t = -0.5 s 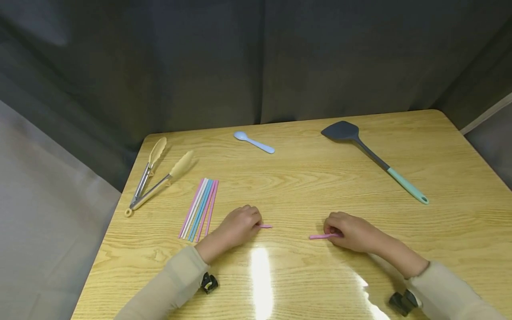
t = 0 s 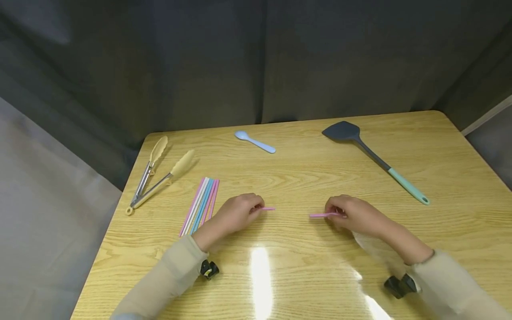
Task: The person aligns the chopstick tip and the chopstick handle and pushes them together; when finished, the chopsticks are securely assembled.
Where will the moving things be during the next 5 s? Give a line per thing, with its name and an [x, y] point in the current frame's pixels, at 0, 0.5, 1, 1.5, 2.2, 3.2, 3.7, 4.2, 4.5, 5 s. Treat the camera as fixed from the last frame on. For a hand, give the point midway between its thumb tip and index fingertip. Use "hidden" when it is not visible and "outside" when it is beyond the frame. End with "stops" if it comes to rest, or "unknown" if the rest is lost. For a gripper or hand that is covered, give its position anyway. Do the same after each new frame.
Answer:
thin pink chopstick tip: [263, 209] [266, 186] [270, 174] [275, 167] [282, 167] [283, 173] [285, 176] [283, 175] [281, 178] [236, 179]
pink chopstick handle: [326, 215] [320, 195] [323, 175] [323, 169] [317, 168] [316, 172] [317, 175] [316, 176] [315, 178] [270, 163]
left hand: [270, 208] [273, 187] [275, 175] [278, 169] [284, 168] [288, 174] [290, 177] [289, 177] [285, 179] [244, 180]
right hand: [333, 216] [329, 195] [330, 176] [330, 172] [323, 170] [322, 175] [324, 178] [321, 177] [319, 177] [335, 182]

